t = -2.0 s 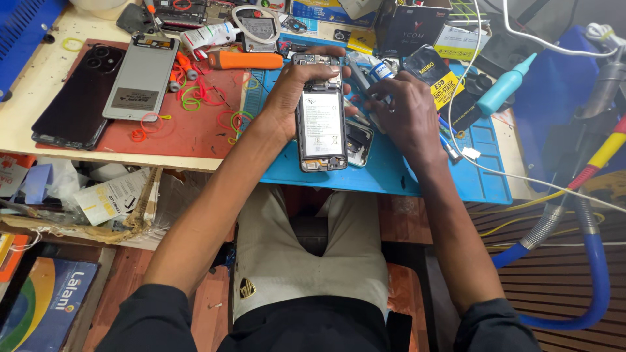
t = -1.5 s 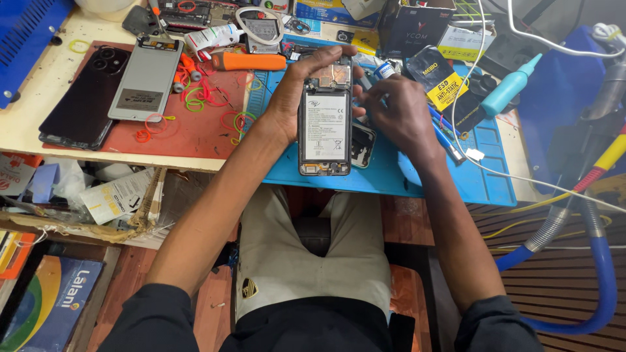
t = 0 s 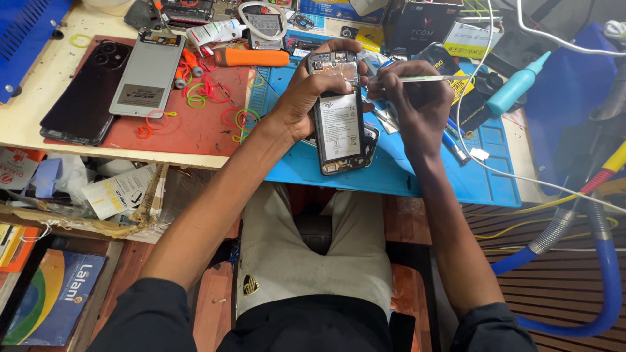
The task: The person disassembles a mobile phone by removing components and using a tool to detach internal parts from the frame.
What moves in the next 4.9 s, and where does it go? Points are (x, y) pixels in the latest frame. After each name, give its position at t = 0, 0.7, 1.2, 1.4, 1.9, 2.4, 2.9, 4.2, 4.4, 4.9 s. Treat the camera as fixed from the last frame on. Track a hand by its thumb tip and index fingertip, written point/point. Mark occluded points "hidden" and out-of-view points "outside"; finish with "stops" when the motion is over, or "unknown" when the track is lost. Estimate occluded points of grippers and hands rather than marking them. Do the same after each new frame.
flat metal pry tool: (419, 79) (403, 91) (398, 101) (403, 101) (400, 105) (401, 107) (399, 109) (390, 108) (385, 112) (363, 142)
left hand: (347, 87)/(357, 47) (346, 91)/(358, 48) (344, 90)/(357, 50) (348, 93)/(361, 54) (344, 92)/(359, 51) (341, 91)/(357, 49) (340, 89)/(356, 50) (320, 29)/(368, 61) (322, 27)/(368, 58) (318, 28)/(361, 58)
right hand: (387, 75)/(388, 70) (368, 92)/(383, 85) (368, 101)/(383, 95) (366, 98)/(382, 93) (367, 103)/(382, 98) (364, 106)/(382, 100) (366, 104)/(380, 99) (366, 96)/(372, 90) (367, 101)/(368, 96) (350, 118)/(347, 113)

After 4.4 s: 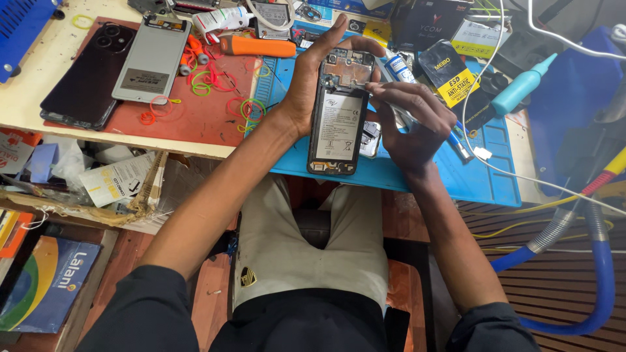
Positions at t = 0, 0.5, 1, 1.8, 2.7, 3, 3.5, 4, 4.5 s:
flat metal pry tool: (396, 108) (372, 137) (365, 136) (368, 138) (366, 138) (363, 136) (361, 137) (368, 135) (353, 144)
left hand: (336, 17)/(381, 52) (331, 18)/(373, 51) (336, 23)/(371, 56) (328, 15)/(370, 60) (303, 7)/(372, 61) (311, 7)/(376, 65) (312, 20)/(376, 68) (315, 26)/(375, 70) (314, 27)/(376, 70)
right hand: (377, 96)/(379, 91) (359, 113)/(356, 107) (359, 114)/(353, 108) (360, 116)/(352, 109) (353, 116)/(349, 107) (351, 117)/(347, 103) (349, 114)/(346, 102) (354, 106)/(350, 100) (347, 124)/(339, 112)

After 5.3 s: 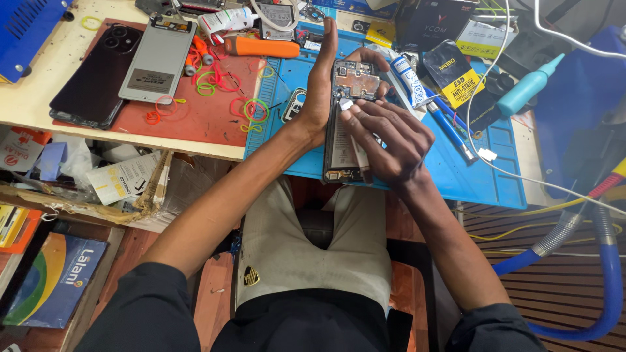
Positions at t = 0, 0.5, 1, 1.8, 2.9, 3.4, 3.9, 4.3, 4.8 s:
opened phone frame with white battery: (348, 122) (348, 122) (348, 121) (341, 111) (339, 117) (336, 130) stops
dark gray electric screwdriver: (398, 86) (398, 86) (398, 86) (398, 86) (439, 43) (478, 49) (485, 69) (500, 77) (508, 83)
phone motherboard with copper shield: (357, 82) (356, 82) (357, 80) (343, 68) (350, 77) (355, 91) (360, 96) stops
left hand: (316, 28)/(382, 71) (317, 29)/(382, 73) (317, 26)/(384, 69) (305, 14)/(370, 51) (325, 19)/(378, 69) (334, 19)/(382, 86) (343, 20)/(379, 93) (342, 22)/(379, 94) (344, 24)/(383, 82)
right hand: (352, 125)/(346, 111) (353, 124)/(343, 110) (354, 127)/(341, 113) (387, 101)/(388, 89) (431, 61)/(425, 47) (441, 57)/(452, 32) (433, 72)/(456, 55) (424, 74)/(453, 61) (421, 75)/(451, 64)

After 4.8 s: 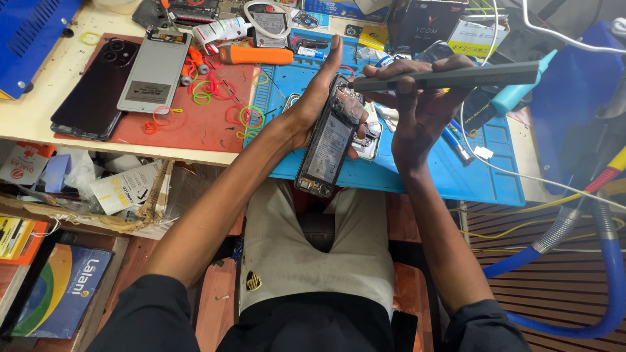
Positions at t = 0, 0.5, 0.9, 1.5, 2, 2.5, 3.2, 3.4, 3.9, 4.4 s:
left hand: (330, 31)/(374, 85) (335, 32)/(377, 86) (339, 38)/(380, 98) (338, 40)/(379, 103) (338, 41)/(383, 86) (332, 42)/(373, 77) stops
right hand: (407, 77)/(436, 65) (412, 77)/(441, 63) (417, 80)/(447, 60) (413, 82)/(444, 61) (408, 76)/(437, 61) (405, 74)/(432, 56) (406, 79)/(436, 57) (413, 81)/(443, 59) (418, 85)/(447, 61) (412, 86)/(439, 68)

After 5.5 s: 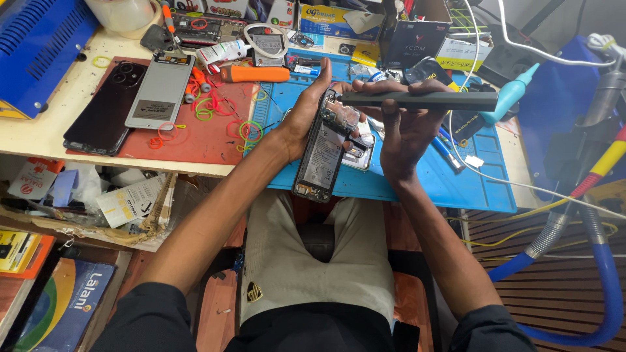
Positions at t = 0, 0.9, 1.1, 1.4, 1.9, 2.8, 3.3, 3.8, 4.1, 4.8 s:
opened phone frame with white battery: (322, 147) (322, 146) (322, 146) (321, 145) (318, 142) (318, 141) (318, 141) (309, 123) (309, 121) (302, 114)
dark gray electric screwdriver: (419, 100) (421, 100) (423, 100) (427, 99) (393, 80) (389, 125) (388, 130) (407, 121) (409, 121) (402, 128)
phone motherboard with copper shield: (339, 112) (341, 111) (341, 110) (339, 108) (333, 103) (330, 105) (332, 103) (349, 87) (355, 86) (354, 93)
left hand: (319, 56)/(359, 93) (315, 57)/(359, 91) (314, 56)/(360, 92) (312, 55)/(359, 93) (305, 54)/(349, 93) (305, 56)/(343, 93) (303, 55)/(342, 88) (279, 42)/(319, 66) (280, 42)/(318, 61) (268, 42)/(306, 54)
right hand: (388, 98)/(413, 85) (391, 97)/(415, 84) (393, 97)/(419, 82) (401, 99)/(426, 81) (360, 101)/(372, 80) (341, 130)/(350, 97) (342, 125)/(354, 96) (360, 107)/(370, 87) (365, 108)/(376, 89) (365, 112)/(378, 93)

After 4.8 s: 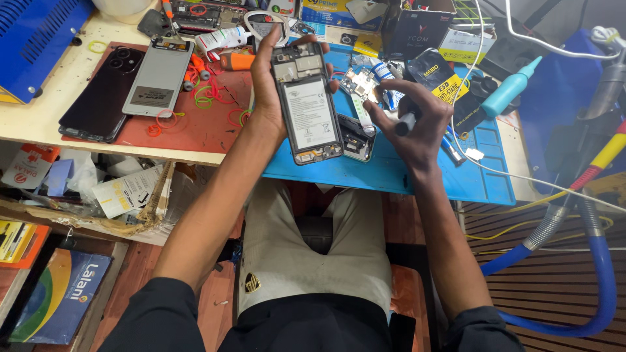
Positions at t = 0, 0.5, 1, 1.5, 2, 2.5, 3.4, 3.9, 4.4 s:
opened phone frame with white battery: (306, 104) (303, 102) (313, 118) (319, 138) (322, 140) (321, 143) (318, 136) stops
dark gray electric screwdriver: (408, 120) (386, 130) (379, 140) (362, 140) (357, 140) (361, 139) (443, 107) (427, 109) (403, 130)
phone motherboard with copper shield: (360, 83) (348, 100) (352, 99) hidden hidden hidden hidden hidden hidden
left hand: (272, 28)/(312, 41) (271, 25)/(308, 38) (297, 32)/(338, 58) (321, 45)/(358, 81) (319, 45)/(367, 85) (321, 51)/(373, 88) (316, 40)/(358, 76) (316, 39)/(354, 73) (317, 37)/(353, 72)
right hand: (370, 103)/(384, 84) (359, 121)/(367, 104) (352, 124)/(358, 106) (337, 108)/(344, 83) (336, 107)/(344, 84) (342, 102)/(349, 89) (392, 89)/(385, 85) (372, 98)/(371, 89) (357, 115)/(356, 101)

